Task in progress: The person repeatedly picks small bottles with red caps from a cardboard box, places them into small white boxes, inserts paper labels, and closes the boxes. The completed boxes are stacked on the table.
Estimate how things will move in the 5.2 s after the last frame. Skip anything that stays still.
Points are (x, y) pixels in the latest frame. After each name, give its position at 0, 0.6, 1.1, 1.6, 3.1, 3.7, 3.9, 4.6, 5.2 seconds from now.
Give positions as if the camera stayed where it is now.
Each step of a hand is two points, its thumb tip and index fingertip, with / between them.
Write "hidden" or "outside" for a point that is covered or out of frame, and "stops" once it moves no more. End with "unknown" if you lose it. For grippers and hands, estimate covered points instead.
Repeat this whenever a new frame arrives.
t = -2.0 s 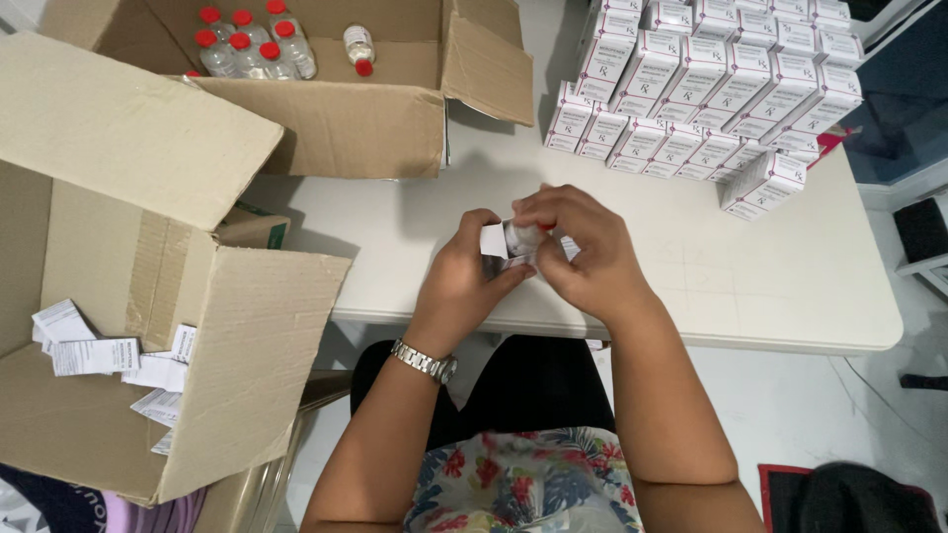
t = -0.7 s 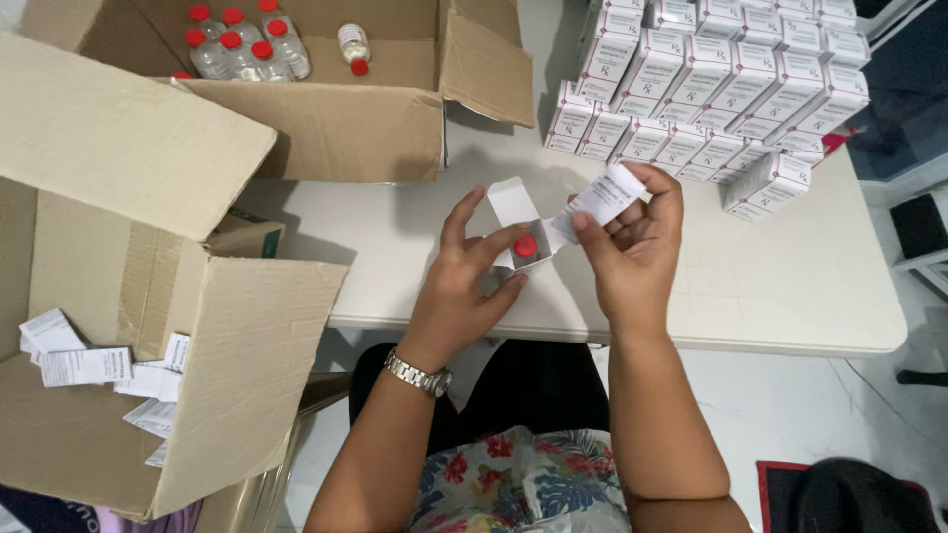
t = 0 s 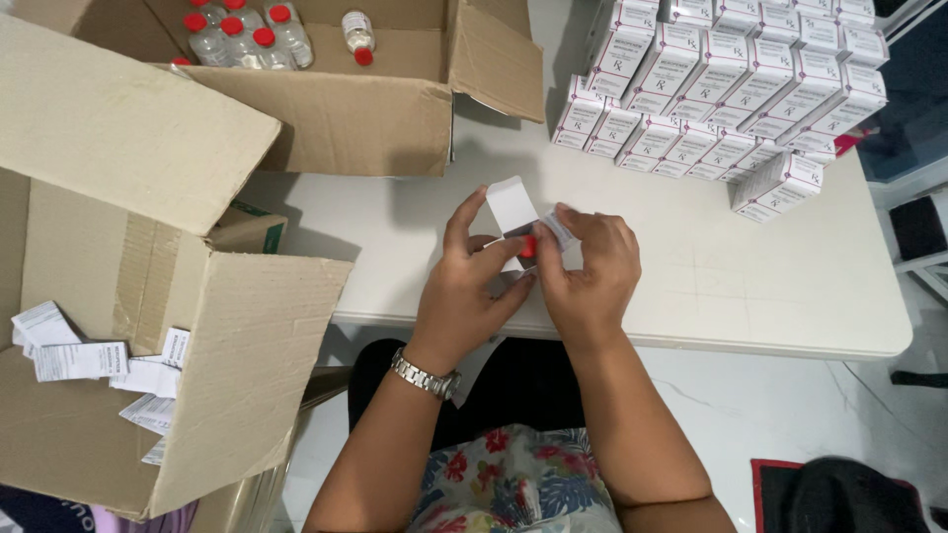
white medicine carton: (520, 241) (524, 241) (530, 243) (533, 242) (565, 247) (734, 181) stops
left hand: (530, 277)/(524, 237) (533, 279)/(526, 241) (531, 281)/(522, 237) (527, 278)/(527, 229) (530, 295)/(527, 235) (532, 292)/(531, 258) (532, 290)/(530, 263) (49, 314)/(43, 273) (78, 352)/(84, 324)
right hand: (541, 227)/(559, 217) (553, 232)/(569, 210) (553, 239)/(562, 229) (555, 228)/(566, 184) (557, 267)/(561, 254) (731, 200)/(755, 169) (654, 206)/(697, 163) (459, 318)/(457, 292) (463, 324)/(460, 301)

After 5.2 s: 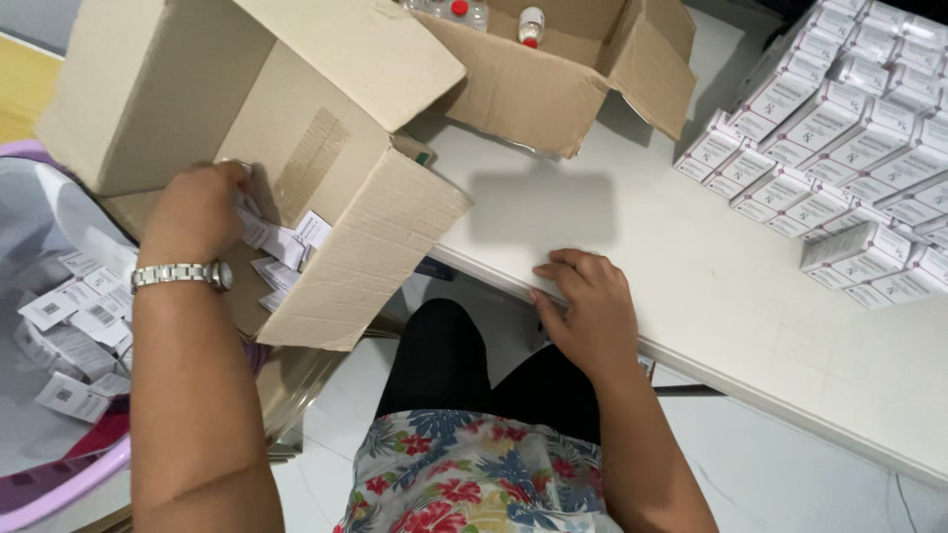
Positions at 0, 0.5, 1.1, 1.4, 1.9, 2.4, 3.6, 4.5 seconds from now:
folded paper leaflet: (246, 200) (228, 187) (581, 248) (601, 252) stops
white medicine carton: hidden hidden hidden hidden hidden hidden (598, 209) (593, 236)
left hand: (233, 208)/(244, 189) (216, 191)/(211, 183) (578, 251)/(573, 208) (347, 238)/(321, 208) (147, 353)/(137, 346) (170, 346)/(171, 338) (544, 243)/(556, 190) (581, 287)/(588, 249)
right hand: (535, 295)/(540, 273) (535, 297)/(542, 273) (630, 283)/(637, 276) (499, 346)/(496, 324) (459, 372)/(449, 350) (435, 390)/(420, 367) (574, 224)/(619, 177) (495, 18)/(476, 4)

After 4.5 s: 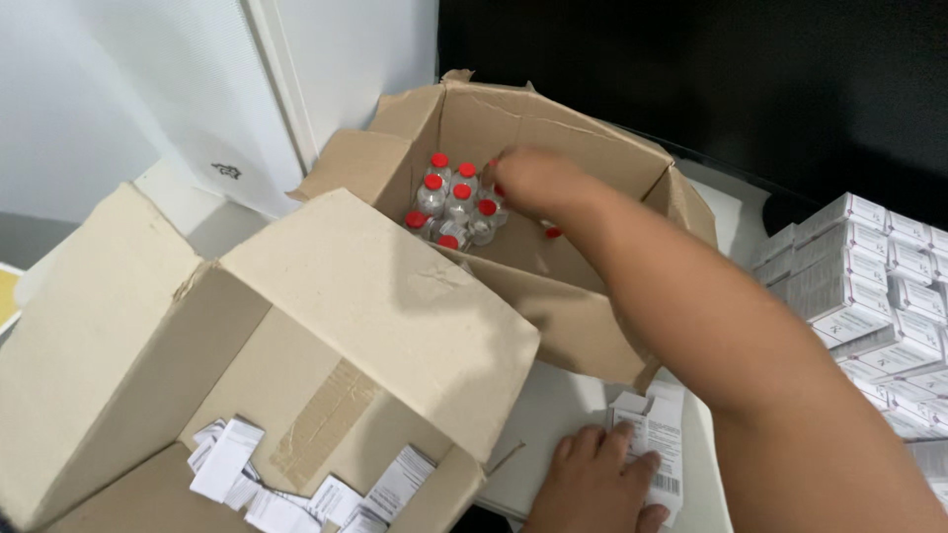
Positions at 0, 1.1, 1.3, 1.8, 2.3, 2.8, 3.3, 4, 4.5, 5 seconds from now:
white medicine carton: (655, 444) (659, 420) (698, 439) (715, 378) (776, 408) (786, 398) (775, 407) (789, 409) (800, 421) (761, 422)
small red-capped bottle: (498, 200) (744, 441) (759, 437) (814, 453) stops
left hand: (657, 518)/(651, 458) (685, 480)/(631, 382) (695, 488)/(662, 378) (710, 413)/(676, 343) (776, 387)/(752, 345) (762, 352)/(791, 383) (769, 403)/(729, 336) (790, 450)/(725, 332) (803, 489)/(742, 335) (804, 495)/(754, 381)
right hand: (511, 199)/(489, 184) (728, 429)/(733, 401) (745, 430)/(748, 403) (802, 414)/(813, 392) (767, 453)/(810, 415) (769, 436)/(805, 392) (770, 482)/(784, 446) (798, 480)/(827, 481) (815, 498)/(861, 481) (843, 490)/(856, 441)

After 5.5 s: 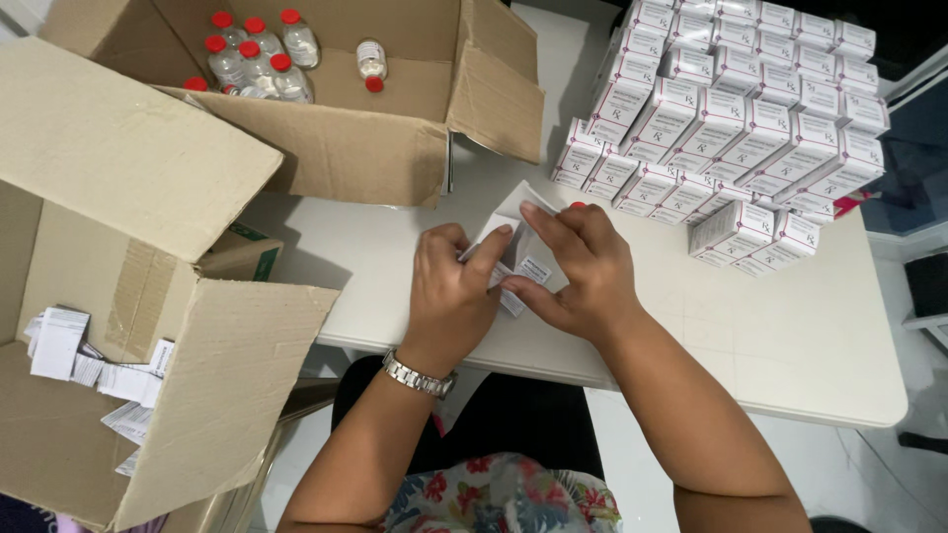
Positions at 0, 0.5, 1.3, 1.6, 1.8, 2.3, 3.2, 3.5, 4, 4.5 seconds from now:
white medicine carton: (504, 244) (491, 251) (479, 250) (483, 256) (483, 252) (485, 255) (488, 260) (492, 262) (494, 266) (495, 258)
small red-capped bottle: (576, 210) (576, 210) (576, 210) (576, 210) (576, 210) (576, 210) (567, 212) (515, 231) (489, 259) (492, 255)
left hand: (501, 271)/(505, 227) (502, 282)/(482, 237) (505, 281)/(443, 221) (501, 273)/(455, 226) (503, 278)/(464, 226) (506, 285)/(465, 213) (513, 288)/(471, 227) stops
right hand: (507, 282)/(530, 213) (534, 249)/(532, 248) (506, 280)/(519, 250) (500, 265)/(501, 244) (504, 267)/(503, 201) (510, 272)/(489, 221) (583, 213)/(576, 185) (551, 237)/(546, 222) (511, 265)/(482, 247) (540, 286)/(551, 242)

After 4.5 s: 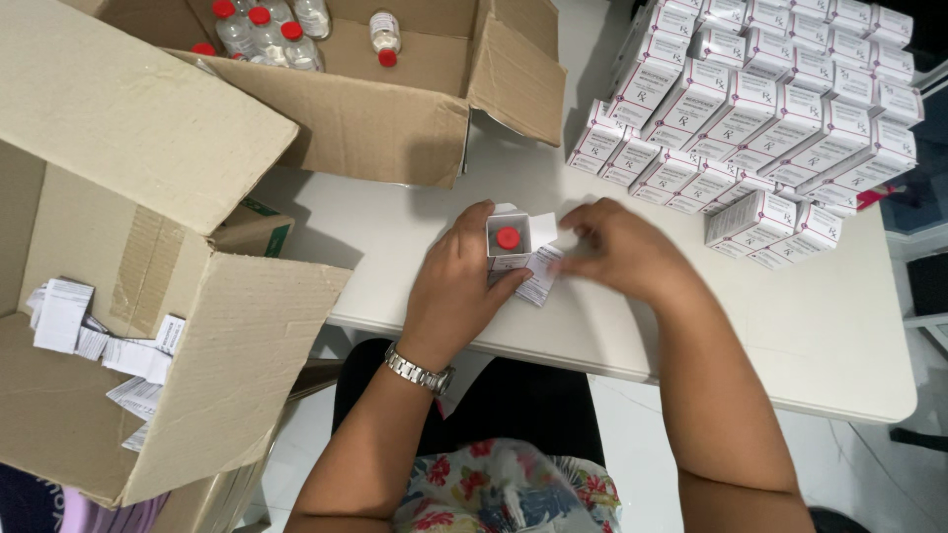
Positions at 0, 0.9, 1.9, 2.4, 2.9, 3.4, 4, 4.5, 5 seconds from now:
folded paper leaflet: (539, 277) (518, 234) (509, 211) (532, 200) (517, 204) (523, 216) (527, 212) (523, 217) (522, 229)
left hand: (527, 277)/(489, 206) (528, 276)/(493, 205) (529, 275)/(512, 218) (528, 278)/(528, 224) (526, 277)/(523, 220) (528, 278)/(523, 227) (527, 276)/(516, 219) (527, 277)/(512, 220) (524, 274)/(494, 224)
right hand: (552, 272)/(564, 227) (541, 254)/(520, 237) (514, 243)/(515, 209) (526, 222)/(524, 199) (517, 230)/(519, 197) (537, 230)/(536, 213) (531, 222)/(527, 208) (531, 233)/(532, 213) (522, 242)/(525, 206)

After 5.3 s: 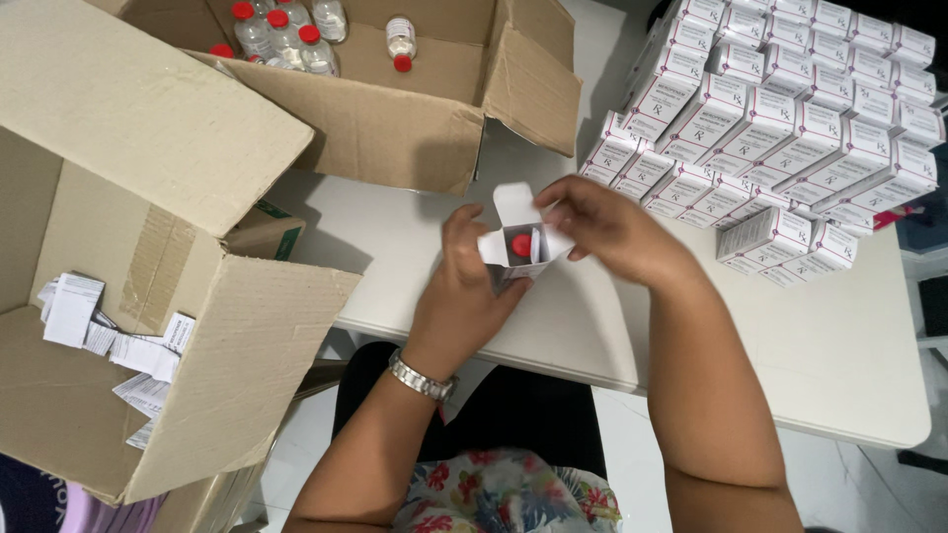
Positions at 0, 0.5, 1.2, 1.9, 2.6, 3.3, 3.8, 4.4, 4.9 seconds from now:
folded paper leaflet: (536, 244) (525, 239) (541, 222) (549, 228) hidden hidden hidden hidden hidden
left hand: (524, 284)/(485, 222) (519, 279)/(466, 216) (513, 272)/(531, 234) (511, 261)/(502, 230) (509, 259)/(505, 226) (507, 257)/(505, 225) (503, 256)/(505, 222) (505, 260)/(511, 233) (507, 257)/(509, 244)
right hand: (552, 215)/(539, 208) (533, 242)/(526, 203) (540, 238)/(534, 193) (534, 241)/(534, 228) (542, 257)/(529, 240) (530, 249)/(528, 237) (529, 241)/(528, 231) (537, 254)/(527, 242) (529, 259)/(523, 244)

